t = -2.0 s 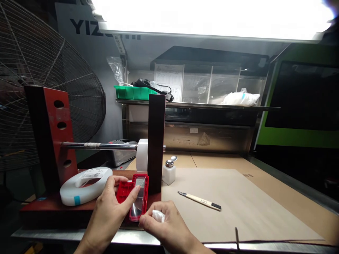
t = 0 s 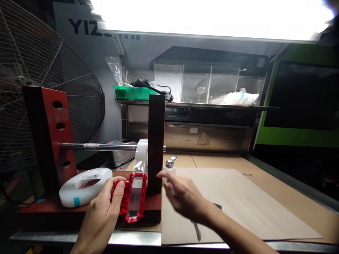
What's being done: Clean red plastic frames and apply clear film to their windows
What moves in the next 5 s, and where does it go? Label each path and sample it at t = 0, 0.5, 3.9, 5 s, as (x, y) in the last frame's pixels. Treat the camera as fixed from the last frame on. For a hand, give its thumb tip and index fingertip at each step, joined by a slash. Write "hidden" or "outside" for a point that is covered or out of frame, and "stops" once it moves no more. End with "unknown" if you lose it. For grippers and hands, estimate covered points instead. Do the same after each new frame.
red plastic frame with window: (133, 197) (130, 199) (149, 231) (141, 248)
white wiping cloth: (195, 226) (225, 217) (180, 217) outside
slim utility knife: (217, 206) (195, 194) (199, 200) (199, 200)
strip of clear film: (136, 196) (132, 199) (152, 235) (142, 244)
left hand: (124, 180)/(123, 181) (136, 185)/(125, 189) (146, 202)/(140, 225) (144, 239)/(151, 252)
right hand: (167, 187)/(157, 178) (197, 195)/(196, 196) (173, 216)/(153, 209) (161, 246)/(164, 248)

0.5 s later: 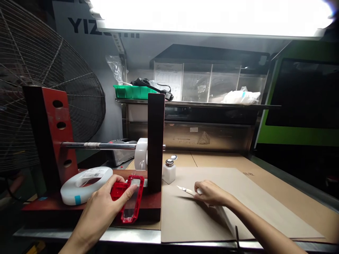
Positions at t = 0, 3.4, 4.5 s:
red plastic frame with window: (130, 198) (148, 230) (141, 247)
white wiping cloth: (225, 217) (180, 216) outside
slim utility knife: (195, 194) (198, 200) (198, 200)
strip of clear film: (132, 198) (151, 234) (141, 243)
left hand: (135, 184)/(125, 188) (145, 201)/(139, 224) (143, 238)/(150, 251)
right hand: (197, 194)/(196, 195) (172, 216)/(152, 208) (159, 245)/(163, 247)

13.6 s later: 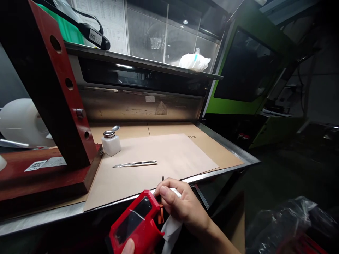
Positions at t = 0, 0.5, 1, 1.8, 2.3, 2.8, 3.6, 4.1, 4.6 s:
red plastic frame with window: (137, 226) (140, 226) (158, 147) hidden hidden hidden (119, 121) (113, 128) (109, 129)
white wiping cloth: (172, 227) (171, 234) (159, 214) (155, 100) (158, 68) (165, 61) hidden hidden hidden
strip of clear film: (132, 219) (136, 220) (156, 139) hidden hidden outside (137, 106) (109, 120) (109, 132)
right hand: (160, 187)/(157, 198) (157, 193)/(160, 202) (157, 144)/(161, 165) outside unknown

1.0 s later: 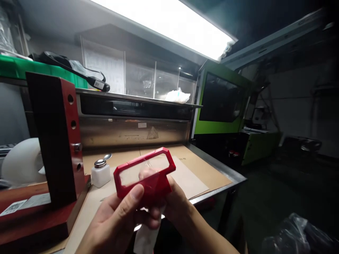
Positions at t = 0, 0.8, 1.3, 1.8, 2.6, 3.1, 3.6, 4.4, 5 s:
red plastic frame with window: (146, 176) (151, 75) (156, 44) (211, 141) (117, 158) (112, 163) (109, 164) (80, 151) (52, 177)
white wiping cloth: (146, 236) (142, 147) (144, 131) (150, 116) hidden hidden hidden (91, 206) (77, 232)
strip of clear film: (145, 169) (151, 65) (156, 33) (153, 86) (131, 151) (111, 160) (110, 168) (76, 213) hidden
left hand: (147, 187)/(154, 187) (151, 76)/(164, 87) (154, 25)/(175, 52) (192, 150)/(201, 174) (128, 160)/(127, 176) (121, 168)/(118, 183) (111, 171)/(115, 179) (80, 156)/(88, 158) (35, 183)/(70, 189)
right hand: (146, 173)/(149, 192) (148, 80)/(147, 100) (151, 63)/(156, 90) (140, 76)/(142, 90) (114, 153)/(104, 138) (112, 159)/(111, 155) (129, 154)/(123, 160) (90, 188)/(73, 201) (52, 230)/(39, 237)

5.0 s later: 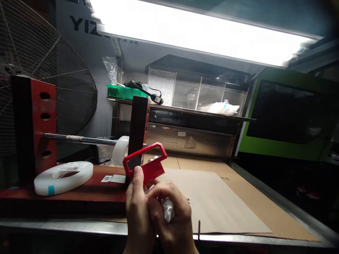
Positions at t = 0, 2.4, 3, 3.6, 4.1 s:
red plastic frame with window: (146, 163) hidden hidden (148, 200) (155, 191)
white wiping cloth: (168, 210) hidden outside (182, 248) outside

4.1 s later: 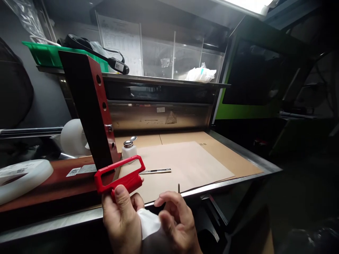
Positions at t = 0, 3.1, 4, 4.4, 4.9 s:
red plastic frame with window: (121, 177) hidden hidden (143, 10) hidden
white wiping cloth: (151, 227) (130, 141) (153, 138) (252, 43) hidden
right hand: (157, 221)/(156, 200) (135, 143)/(127, 146) (141, 127)/(136, 123) (240, 60)/outside unknown

